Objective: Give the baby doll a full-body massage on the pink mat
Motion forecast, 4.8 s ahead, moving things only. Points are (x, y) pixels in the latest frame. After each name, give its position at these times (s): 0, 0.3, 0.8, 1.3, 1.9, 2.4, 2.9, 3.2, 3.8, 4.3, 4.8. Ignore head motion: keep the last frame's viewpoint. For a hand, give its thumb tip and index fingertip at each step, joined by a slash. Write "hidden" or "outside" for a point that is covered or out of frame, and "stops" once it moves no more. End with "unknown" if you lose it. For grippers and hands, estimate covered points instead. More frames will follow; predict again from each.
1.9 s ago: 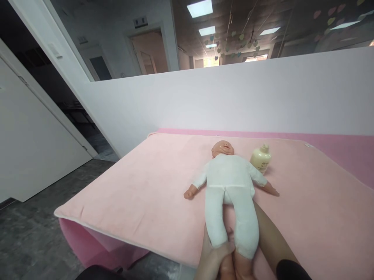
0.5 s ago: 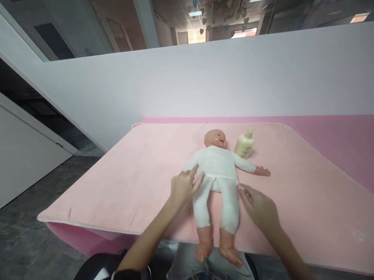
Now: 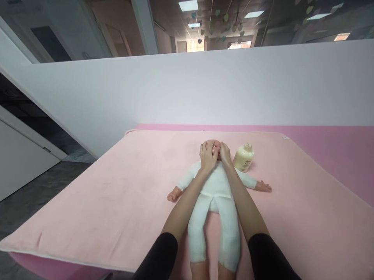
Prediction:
left hand: (217, 149)/(215, 141) (203, 149)/(203, 142) (206, 145)/(203, 140) unknown
right hand: (221, 141)/(219, 143) (213, 143)/(212, 141) (210, 145)/(211, 140) unknown

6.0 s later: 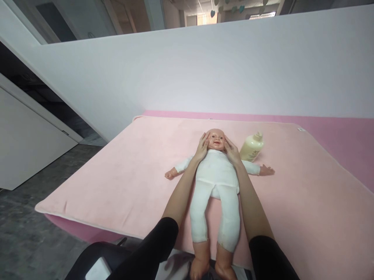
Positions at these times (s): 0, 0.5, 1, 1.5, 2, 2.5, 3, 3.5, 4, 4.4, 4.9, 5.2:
left hand: (210, 140)/(210, 132) (213, 142)/(210, 132) (230, 130)/(239, 126) (245, 130)/(266, 138) (246, 130)/(264, 138) (240, 183)/(248, 177) (217, 168)/(218, 156) (205, 165)/(209, 158) (235, 196)/(244, 196) (225, 177)/(231, 171) (206, 158)/(209, 153) (208, 157)/(210, 150)
right hand: (222, 143)/(224, 135) (222, 142)/(223, 134) (273, 122)/(261, 118) (266, 131)/(256, 132) (267, 127)/(256, 130) (274, 121)/(262, 124) (235, 145)/(226, 146) (212, 172)/(207, 167) (231, 159)/(226, 153) (237, 161)/(232, 156) (211, 178)/(203, 180) (223, 159)/(223, 152)

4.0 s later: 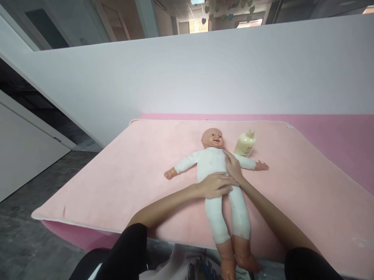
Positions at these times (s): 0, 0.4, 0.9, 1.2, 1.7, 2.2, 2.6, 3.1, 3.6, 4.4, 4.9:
left hand: (231, 189)/(240, 189) (221, 172)/(227, 167) (203, 156)/(206, 151) (205, 154)/(206, 148) (221, 174)/(225, 163) (200, 156)/(204, 150) (216, 172)/(224, 167) (217, 170)/(218, 156) (212, 158)/(206, 148) (188, 163)/(180, 159) (167, 160)/(164, 157)
right hand: (226, 156)/(222, 150) (232, 158)/(227, 153) (209, 174)/(201, 176) (219, 157)/(219, 150) (237, 147)/(230, 147) (207, 173)/(202, 167) (227, 155)/(224, 150) (223, 168)/(219, 173) (215, 159)/(219, 150) (247, 158)/(250, 162) (261, 159)/(263, 159)

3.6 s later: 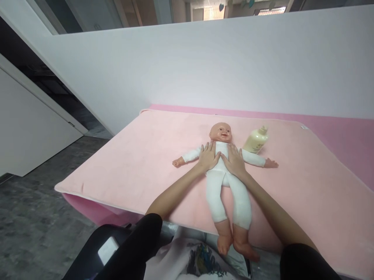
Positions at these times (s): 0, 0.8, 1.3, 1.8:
left hand: (220, 152)/(215, 142) (195, 155)/(188, 151) (175, 150)/(172, 147) (174, 143)/(176, 145)
right hand: (223, 154)/(227, 145) (255, 155)/(258, 159) (270, 157)/(272, 158) (274, 158)/(277, 159)

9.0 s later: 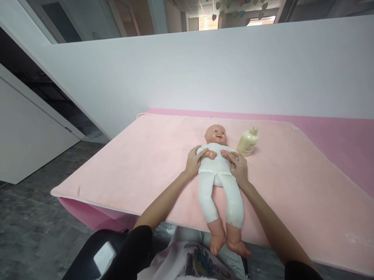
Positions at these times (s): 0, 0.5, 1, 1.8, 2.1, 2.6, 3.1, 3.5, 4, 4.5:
right hand: (235, 163)/(226, 153) (234, 163)/(225, 153) (253, 156)/(267, 152) (263, 157)/(269, 155) (263, 157)/(269, 156) (246, 158)/(250, 150) (230, 150)/(231, 151) (232, 152)/(230, 150) (233, 159)/(232, 154) (232, 152)/(231, 154)

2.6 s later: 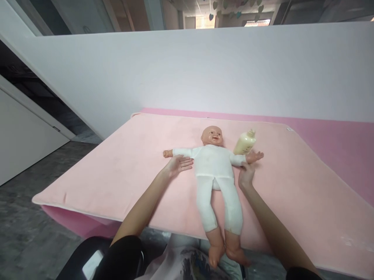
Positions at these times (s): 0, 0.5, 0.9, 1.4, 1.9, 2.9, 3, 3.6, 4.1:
left hand: (185, 155)/(189, 157) (195, 145)/(194, 139) (198, 148)/(198, 144) (196, 154)/(196, 151) (198, 148)/(198, 151) (196, 154)/(197, 149) (195, 158)/(195, 153) (198, 147)/(197, 152) (195, 155)/(195, 151)
right hand: (244, 161)/(247, 153) (228, 152)/(228, 153) (230, 154)/(228, 152) (231, 162)/(229, 157) (229, 155)/(229, 157) (232, 163)/(231, 158) (233, 164)/(232, 161) (229, 156)/(230, 160) (233, 163)/(232, 160)

